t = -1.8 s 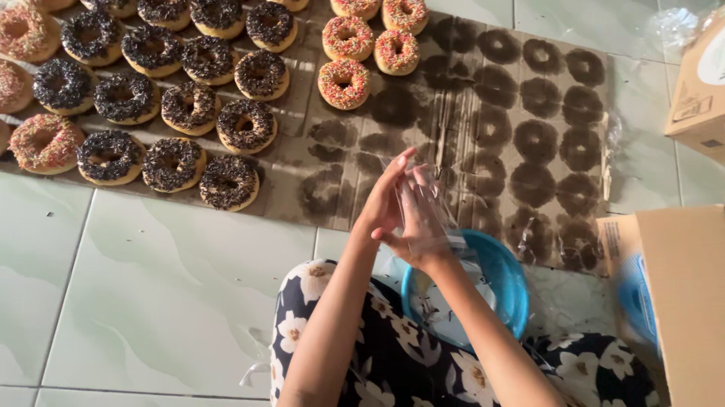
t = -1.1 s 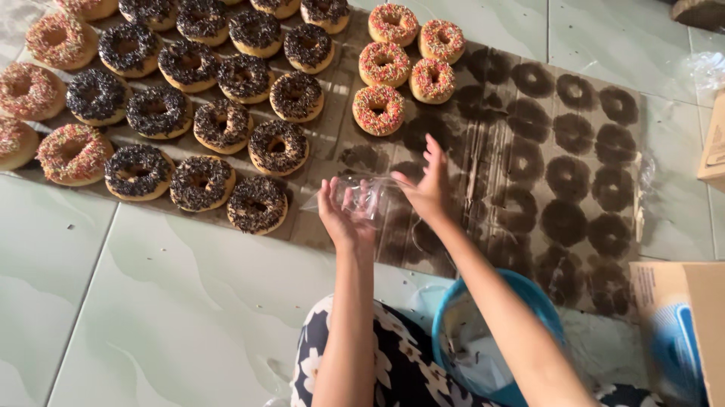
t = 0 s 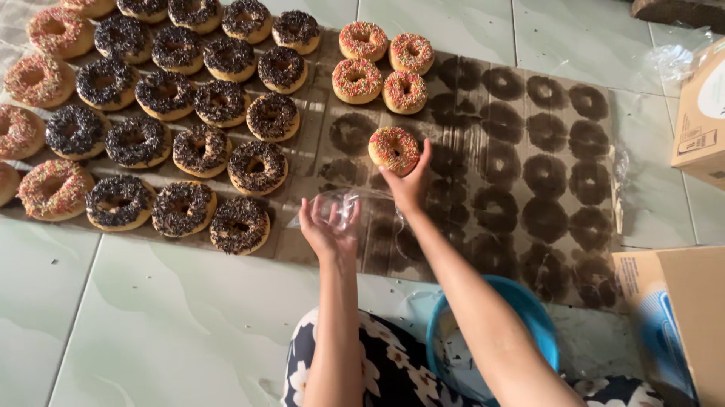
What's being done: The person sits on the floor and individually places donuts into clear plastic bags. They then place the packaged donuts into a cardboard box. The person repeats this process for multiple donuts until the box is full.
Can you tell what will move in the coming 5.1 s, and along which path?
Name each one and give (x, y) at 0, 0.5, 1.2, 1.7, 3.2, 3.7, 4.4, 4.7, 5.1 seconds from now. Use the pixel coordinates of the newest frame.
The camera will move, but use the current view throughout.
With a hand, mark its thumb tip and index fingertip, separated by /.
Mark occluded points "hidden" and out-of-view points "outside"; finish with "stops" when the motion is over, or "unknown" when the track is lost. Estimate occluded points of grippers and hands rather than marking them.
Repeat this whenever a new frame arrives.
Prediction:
pink sprinkled donut: (394, 150) (454, 252) (569, 397) (549, 384) (527, 393) (491, 351) (491, 342) (501, 342) (481, 331)
clear plastic bag: (334, 211) (370, 213) (535, 347) (524, 355) (509, 367) (491, 359) (491, 352) (499, 350) (467, 320)
left hand: (303, 203)/(319, 196) (323, 209)/(328, 197) (508, 334)/(518, 308) (496, 341)/(513, 336) (463, 327)/(495, 328) (431, 315)/(475, 306) (442, 300)/(482, 298) (452, 294)/(486, 294) (433, 293)/(468, 288)
right hand: (380, 168)/(429, 139) (448, 265)/(502, 226) (529, 403)/(635, 394) (534, 400)/(615, 391) outside/(522, 373) outside/(541, 402) outside outside outside

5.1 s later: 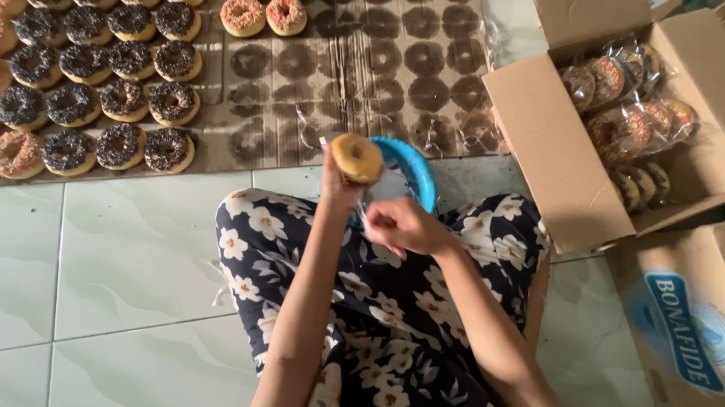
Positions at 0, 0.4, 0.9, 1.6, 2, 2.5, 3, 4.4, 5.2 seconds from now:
pink sprinkled donut: (356, 158) (354, 162) (377, 174) (399, 199) (394, 194) (393, 188) (400, 198) (596, 134) (607, 142)
clear plastic bag: (357, 164) (355, 167) (380, 173) (398, 191) (394, 190) (393, 186) (400, 194) (596, 134) (607, 142)
left hand: (319, 145)/(354, 141) (325, 155)/(364, 147) (353, 163)/(383, 169) (377, 164)/(380, 166) (361, 156)/(361, 162) (360, 158)/(358, 162) (371, 163)/(391, 160) (334, 177)/(333, 177) (331, 169)/(338, 177)
right hand: (380, 234)/(389, 236) (413, 177)/(420, 177) (397, 178)/(401, 176) (424, 172)/(419, 167) (426, 180)/(421, 173) (427, 172)/(423, 171) (428, 164)/(424, 163) (595, 145)/(609, 137) (556, 121)/(564, 118)

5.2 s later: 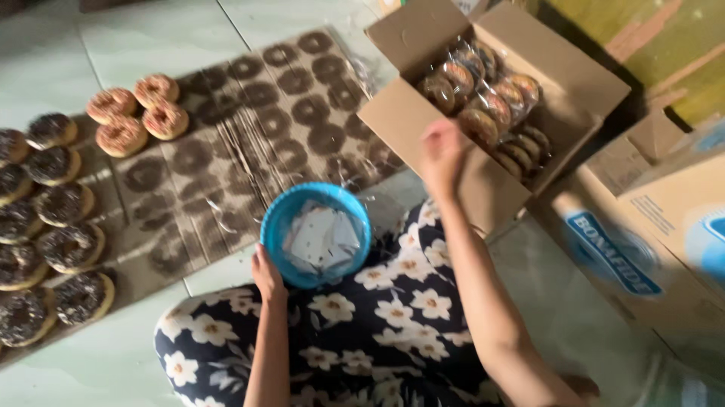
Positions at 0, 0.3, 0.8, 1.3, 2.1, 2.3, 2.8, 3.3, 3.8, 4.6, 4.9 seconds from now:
clear plastic bag: hidden hidden hidden hidden hidden (320, 238) (315, 241) (299, 249) (292, 223) (138, 219) (153, 210)
left hand: (258, 245)/(270, 249) (242, 251)/(260, 246) (238, 256)/(258, 251) (315, 246)/(313, 240) (304, 245)/(306, 243) (304, 242)/(303, 239) (304, 243)/(287, 234) (289, 226)/(291, 229) (315, 227)/(309, 219) (104, 224)/(119, 217) (109, 222)/(134, 215)
right hand: (426, 134)/(430, 130) (527, 107)/(536, 112) (502, 114)/(502, 117) (377, 179)/(374, 154) (354, 198)/(354, 181) (342, 203)/(341, 198) (326, 221)/(328, 220) (297, 265)/(298, 248) (286, 240)/(271, 218) (197, 192)/(192, 183) (171, 149)/(180, 106)

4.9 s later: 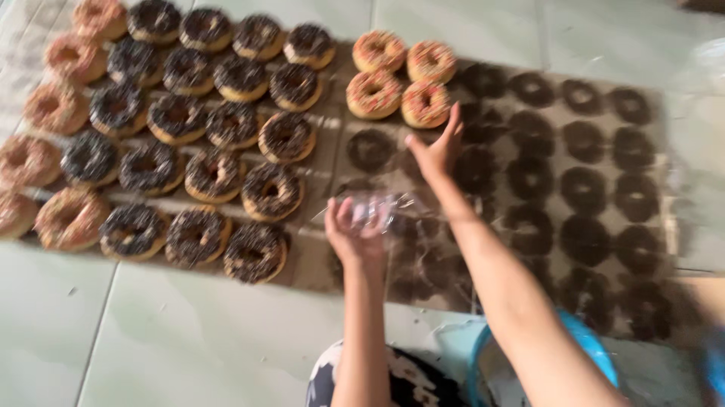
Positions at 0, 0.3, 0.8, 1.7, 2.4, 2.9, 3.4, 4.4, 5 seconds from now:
pink sprinkled donut: (426, 104) (426, 112) (493, 294) outside outside outside outside outside outside
clear plastic bag: (374, 213) (371, 212) (389, 230) outside outside outside outside outside outside
left hand: (331, 201)/(349, 201) (332, 203)/(352, 202) (342, 227)/(363, 218) outside/(541, 362) outside/(567, 392) (507, 390)/(561, 379) (510, 372)/(553, 371) (490, 371)/(565, 392) outside
right hand: (411, 138)/(461, 104) (411, 127)/(464, 94) (494, 319)/(539, 257) outside outside outside outside outside outside

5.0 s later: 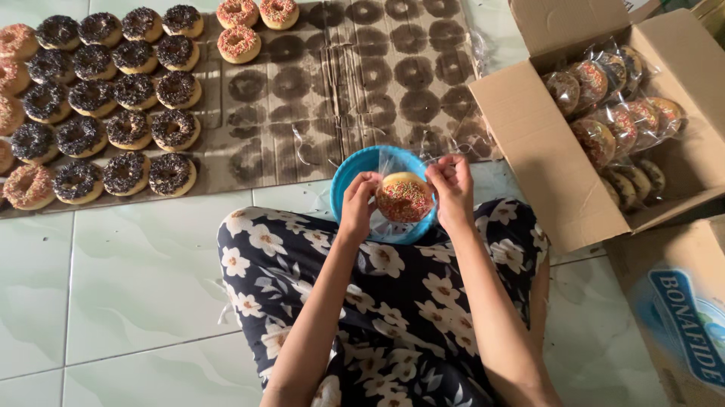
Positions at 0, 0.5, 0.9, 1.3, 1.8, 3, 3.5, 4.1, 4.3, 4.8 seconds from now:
pink sprinkled donut: (403, 198) (392, 201) (385, 194) (387, 189) (404, 199) (703, 144) (650, 158) (682, 164) stops
clear plastic bag: (401, 192) (391, 193) (385, 190) (387, 187) (402, 197) (698, 147) (648, 159) (683, 162) stops
clear plastic bag: hidden hidden hidden hidden hidden hidden hidden (389, 197) (384, 196) (376, 186)
left hand: (371, 183)/(378, 181) (367, 171)/(369, 172) (357, 162)/(358, 167) (357, 164)/(356, 169) (362, 179)/(359, 160) (381, 191)/(374, 170) (373, 201)/(370, 193) (369, 194)/(364, 191) (374, 190)/(368, 185) (368, 180)/(374, 174)
right hand: (432, 168)/(440, 166) (421, 185)/(416, 180) (416, 190)/(410, 179) (417, 181)/(412, 172) (434, 162)/(429, 170) (692, 136)/outside (659, 157)/(667, 147) (573, 116)/(574, 138) (449, 141)/(445, 151) (384, 196)/(379, 185)

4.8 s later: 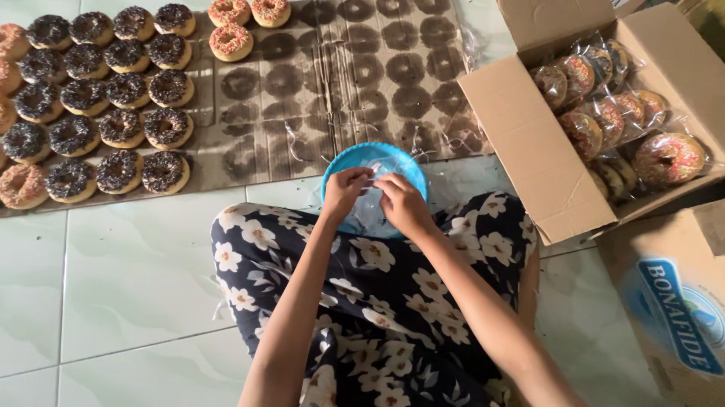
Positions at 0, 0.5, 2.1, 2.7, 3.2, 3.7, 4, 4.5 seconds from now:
pink sprinkled donut: (231, 42) (231, 42) (231, 42) (231, 42) (237, 55) (308, 113) (325, 133) (374, 175)
clear plastic bag: (372, 184) (385, 191) (256, 121) (252, 118) (248, 117) (264, 121) (298, 144) (375, 174)
left hand: (364, 179)/(370, 173) (386, 185)/(387, 181) (217, 124)/(233, 124) (216, 121)/(233, 125) (213, 125)/(229, 128) (227, 134)/(244, 134) (259, 142)/(266, 128) (353, 167)/(346, 148)
right hand: (380, 194)/(375, 183) (369, 214)/(373, 198) (325, 62)/(327, 41) (242, 68)/(250, 22) (239, 72)/(256, 27) (318, 116)/(340, 79) (331, 147)/(368, 95) (370, 196)/(415, 151)

